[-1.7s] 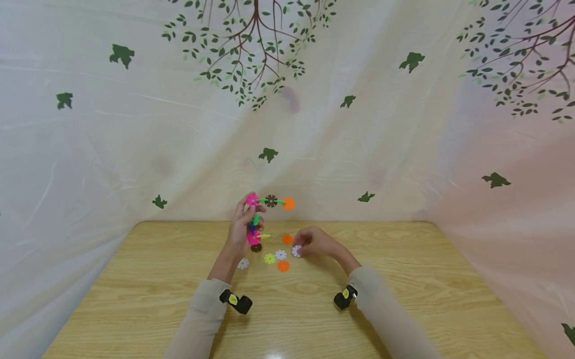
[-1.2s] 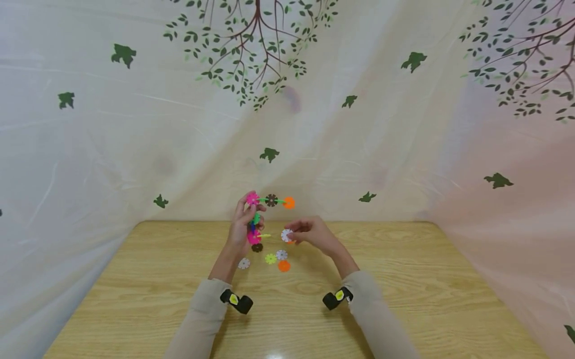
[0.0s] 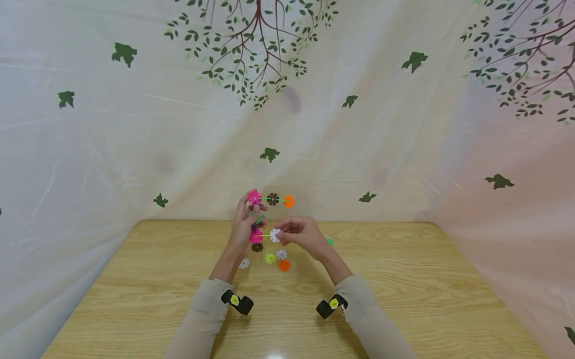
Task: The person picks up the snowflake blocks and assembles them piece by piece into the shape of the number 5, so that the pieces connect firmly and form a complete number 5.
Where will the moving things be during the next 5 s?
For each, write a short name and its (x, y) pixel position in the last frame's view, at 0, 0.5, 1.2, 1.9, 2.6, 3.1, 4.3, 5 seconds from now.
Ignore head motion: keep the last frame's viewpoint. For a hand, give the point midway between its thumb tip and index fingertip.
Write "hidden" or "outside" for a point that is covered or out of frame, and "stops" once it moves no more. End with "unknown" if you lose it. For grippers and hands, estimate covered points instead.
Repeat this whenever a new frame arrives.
multicolored snowflake block assembly: (259, 218) (255, 218) (255, 218) (259, 219) (258, 217) (261, 224) (265, 262) (265, 263)
white snowflake block: (275, 235) (273, 236) (273, 236) (274, 237) (277, 232) (283, 232) (283, 247) (283, 248)
left hand: (257, 197) (256, 200) (256, 199) (262, 201) (259, 201) (253, 201) (282, 247) (279, 249)
right hand: (277, 233) (276, 233) (275, 233) (276, 233) (278, 227) (283, 228) (281, 243) (312, 232)

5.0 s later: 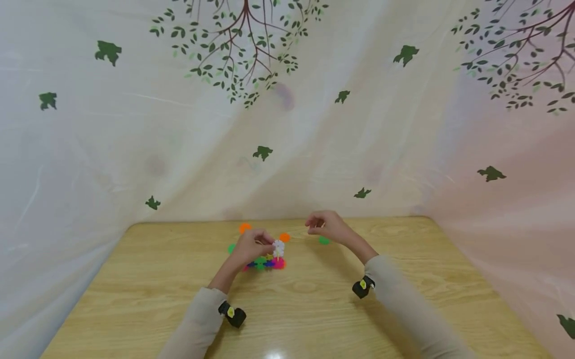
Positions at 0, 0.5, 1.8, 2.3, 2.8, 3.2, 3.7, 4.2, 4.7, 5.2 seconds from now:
multicolored snowflake block assembly: (261, 262) (258, 265) (254, 263) (254, 264) (256, 267) (256, 268) (256, 267) (256, 266) (254, 266) (248, 268)
white snowflake block: (279, 246) (277, 247) (271, 244) (272, 246) (274, 248) (275, 248) (275, 248) (275, 247) (273, 248) (266, 247)
green snowflake block: (324, 240) (322, 240) (280, 236) (279, 241) (280, 242) (280, 241) (281, 241) (280, 240) (278, 241) (272, 242)
right hand: (307, 230) (323, 239) (281, 236) (281, 238) (281, 240) (282, 239) (281, 239) (281, 240) (282, 238) (290, 236)

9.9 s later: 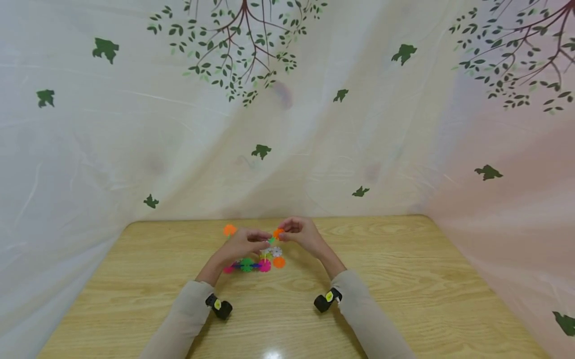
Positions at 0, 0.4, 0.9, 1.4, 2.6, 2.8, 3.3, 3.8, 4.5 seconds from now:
green snowflake block: (272, 241) (272, 241) (272, 240) (272, 242) (273, 241) (270, 240) (265, 240) (260, 239) (259, 240)
orange snowflake block: (278, 234) (277, 234) (279, 235) (279, 236) (277, 234) (275, 234) (266, 228) stops
right hand: (279, 233) (279, 232) (279, 233) (279, 233) (279, 234) (280, 232) (280, 252) (277, 262) (284, 251)

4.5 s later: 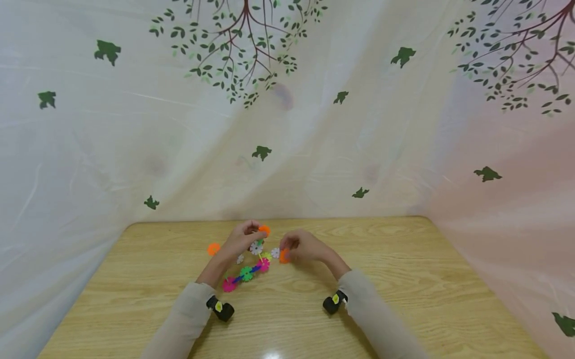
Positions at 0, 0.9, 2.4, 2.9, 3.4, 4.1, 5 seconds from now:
multicolored snowflake block assembly: (246, 273) (243, 276) (242, 279) (239, 275) (235, 274) stops
orange snowflake block: (283, 256) (276, 232) (276, 236) (276, 236) (272, 236) stops
right hand: (284, 252) (278, 232) (276, 236) (275, 236) (278, 237) (280, 251) (283, 249)

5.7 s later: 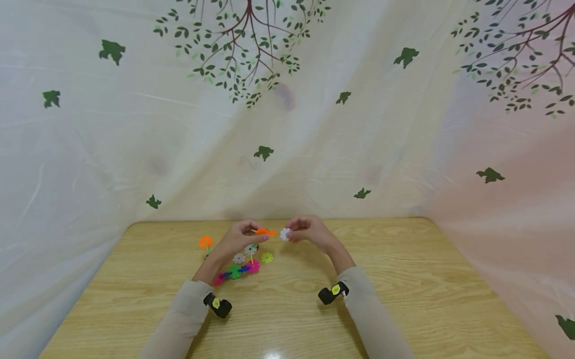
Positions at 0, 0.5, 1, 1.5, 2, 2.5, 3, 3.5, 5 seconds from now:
multicolored snowflake block assembly: (235, 271) (235, 271) (235, 271) (235, 270) (236, 269) (235, 266) (239, 276) (252, 278) (251, 283)
orange snowflake block: (261, 232) (261, 233) (262, 232) (262, 231) (263, 230) (261, 227) (260, 231) (256, 233) (244, 237)
white snowflake block: (285, 234) (283, 232) (281, 232) (280, 233) (281, 234) (279, 230) (278, 230) (264, 218) (253, 221)
yellow snowflake block: (267, 257) (267, 257) (267, 257) (267, 257) (267, 257) (267, 257) (267, 257) (267, 257) (274, 246)
left hand: (268, 235) (268, 235) (269, 233) (270, 233) (271, 232) (269, 228) (275, 230) (262, 219) (254, 220)
right hand: (288, 232) (285, 230) (283, 229) (283, 230) (283, 232) (282, 228) (281, 227) (280, 230) (278, 244)

